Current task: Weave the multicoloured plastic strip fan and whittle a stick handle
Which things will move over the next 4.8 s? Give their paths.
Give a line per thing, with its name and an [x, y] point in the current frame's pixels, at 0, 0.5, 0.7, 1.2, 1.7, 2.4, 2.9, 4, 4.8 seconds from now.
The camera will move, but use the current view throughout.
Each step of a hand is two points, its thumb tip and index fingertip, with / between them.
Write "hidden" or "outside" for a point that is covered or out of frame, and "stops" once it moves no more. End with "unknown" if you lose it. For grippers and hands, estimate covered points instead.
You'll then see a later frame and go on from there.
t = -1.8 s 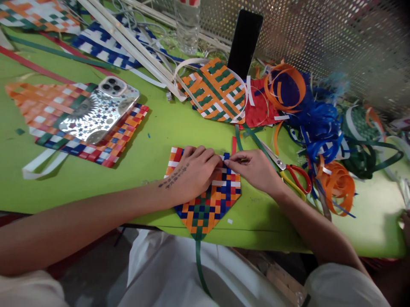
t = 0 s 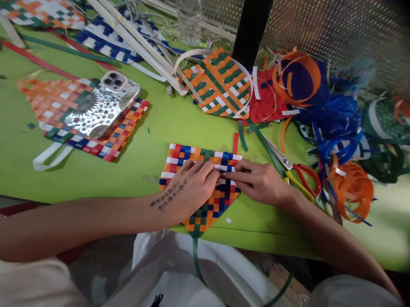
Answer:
left hand: [214, 178]/[213, 178] [215, 178]/[211, 177] [215, 178]/[211, 178] [219, 179]/[213, 177] [218, 179]/[213, 176] [219, 180]/[231, 162] [222, 183]/[230, 164] [227, 175]/[228, 155] [225, 177]/[226, 156]
right hand: [237, 177]/[224, 176] [236, 179]/[224, 179] [235, 180]/[222, 173] [236, 181]/[223, 173] [233, 185]/[224, 177] [232, 185]/[224, 178] [234, 184]/[224, 178] [231, 155]/[232, 133] [232, 151]/[232, 147]

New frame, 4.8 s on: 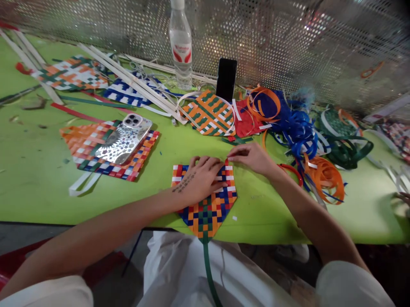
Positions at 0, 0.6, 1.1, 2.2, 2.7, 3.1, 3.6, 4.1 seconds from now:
right hand: [227, 160]/[227, 157] [234, 175]/[227, 177] [236, 178]/[222, 168] [232, 164]/[228, 165] [233, 175]/[227, 170] [230, 183]/[229, 171] [240, 179]/[233, 184] [244, 177]/[238, 179]

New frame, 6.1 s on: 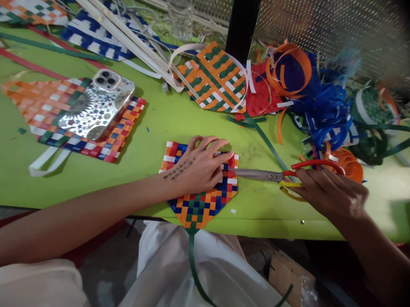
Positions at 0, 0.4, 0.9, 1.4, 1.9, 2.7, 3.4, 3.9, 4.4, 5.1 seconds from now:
multicoloured woven fan with green tail: [198, 182] [198, 182] [198, 182] [198, 186] [200, 186] [199, 186] [199, 185] [198, 185] [191, 186] [202, 191]
scissors with red and yellow handles: [283, 177] [306, 152] [280, 139] stops
left hand: [220, 166]/[231, 157] [220, 164]/[231, 157] [224, 165]/[232, 157] [231, 175]/[228, 168] [231, 171]/[228, 169] [231, 170]/[228, 169] [232, 171]/[230, 156] [229, 169]/[227, 153] [225, 148]/[222, 148] [224, 148]/[219, 157]
right hand: [291, 183]/[287, 173] [299, 163]/[309, 153] [248, 149]/[245, 150] [232, 169]/[230, 158] [235, 160]/[228, 154] [235, 159]/[230, 158] [241, 154]/[235, 156] [238, 158]/[232, 155] [224, 156]/[227, 145] [221, 159]/[228, 167]

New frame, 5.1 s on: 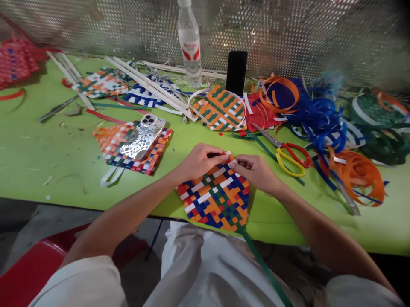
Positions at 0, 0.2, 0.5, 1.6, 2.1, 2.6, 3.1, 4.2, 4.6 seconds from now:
multicoloured woven fan with green tail: [217, 193] [217, 196] [223, 197] [229, 173] [218, 121] [205, 110] [186, 96] [204, 104] [204, 108]
scissors with red and yellow handles: [282, 148] [282, 148] [282, 148] [282, 148] [281, 148] [327, 131] [245, 158] [246, 155] [242, 158]
left hand: [231, 156]/[228, 165] [230, 159]/[223, 168] [231, 161]/[221, 171] unknown
right hand: [230, 165]/[237, 173] [229, 166]/[242, 175] [231, 167]/[239, 176] [246, 145]/[247, 152] [283, 156]/[288, 150] [316, 128]/[314, 126] [234, 165]/[241, 155] [242, 163]/[256, 154] [237, 165]/[252, 164]

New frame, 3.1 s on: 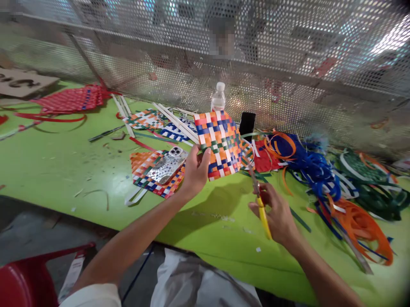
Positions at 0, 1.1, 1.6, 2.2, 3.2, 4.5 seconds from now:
multicoloured woven fan with green tail: [219, 144] [231, 151] [230, 153] [237, 160] [241, 166] [248, 171]
scissors with red and yellow handles: [259, 195] [258, 192] [255, 195] [253, 196] [283, 177] [283, 177]
left hand: [212, 148]/[211, 151] [225, 165]/[224, 157] [227, 167]/[225, 159] [230, 171]/[231, 162] [227, 167]/[230, 162] [246, 190]/[244, 185]
right hand: [248, 200]/[254, 192] [253, 199]/[265, 193] [249, 200]/[263, 202] [252, 202]/[264, 208] [272, 184]/[272, 184] [246, 205]/[244, 209]

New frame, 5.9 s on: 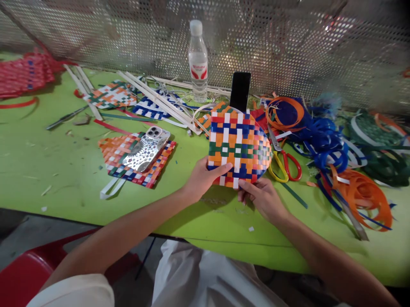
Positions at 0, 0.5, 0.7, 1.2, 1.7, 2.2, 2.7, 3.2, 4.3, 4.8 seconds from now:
multicoloured woven fan with green tail: [238, 149] [241, 149] [240, 149] [247, 147] [250, 144] [251, 143] [251, 144] [244, 140] [233, 168] [237, 200]
left hand: [232, 163]/[231, 158] [226, 157]/[229, 161] [223, 155]/[229, 160] [230, 164]/[231, 154] [230, 174]/[232, 166] [228, 174]/[231, 168] [234, 174]/[234, 167] [227, 165]/[227, 159] [215, 171]/[223, 167] [223, 215]/[219, 196]
right hand: [239, 182]/[239, 190] [240, 184]/[239, 192] [241, 184]/[239, 192] [247, 179]/[245, 184] [246, 180]/[244, 188] [246, 180]/[245, 187] [243, 180]/[241, 181] [244, 179]/[241, 173] [253, 200]/[241, 191] [263, 241]/[256, 211]

